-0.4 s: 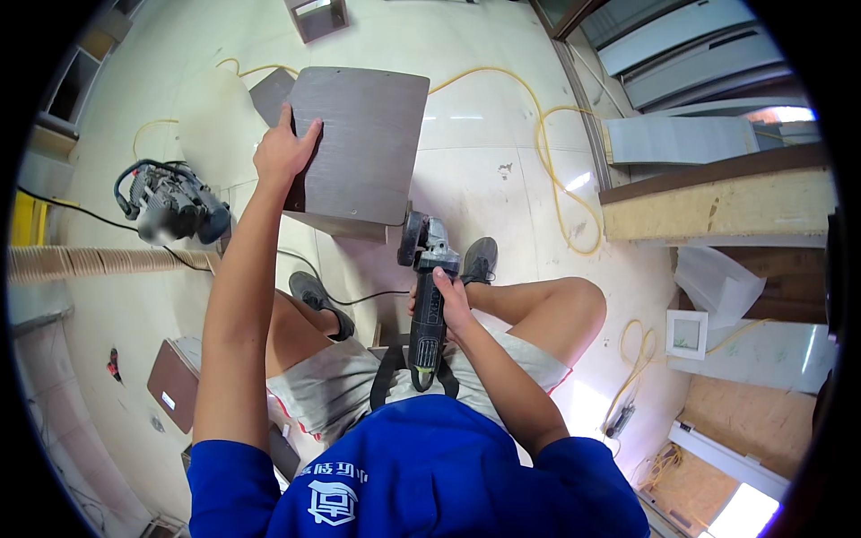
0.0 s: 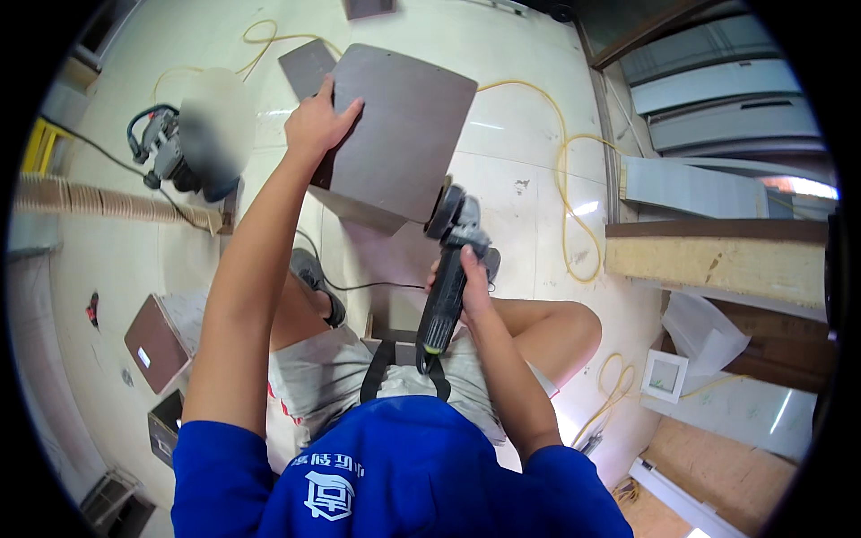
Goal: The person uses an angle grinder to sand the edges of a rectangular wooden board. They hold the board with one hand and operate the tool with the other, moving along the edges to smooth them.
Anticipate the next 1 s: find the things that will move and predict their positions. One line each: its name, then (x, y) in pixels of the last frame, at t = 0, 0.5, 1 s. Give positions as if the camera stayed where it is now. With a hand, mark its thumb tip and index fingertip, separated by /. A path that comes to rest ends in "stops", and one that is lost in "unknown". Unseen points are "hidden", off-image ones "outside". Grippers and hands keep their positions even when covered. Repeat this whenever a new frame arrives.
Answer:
black angle grinder: (451, 264) (465, 231) (483, 173)
right hand: (469, 243)/(442, 256) (482, 211)/(457, 226) (502, 142)/(476, 158)

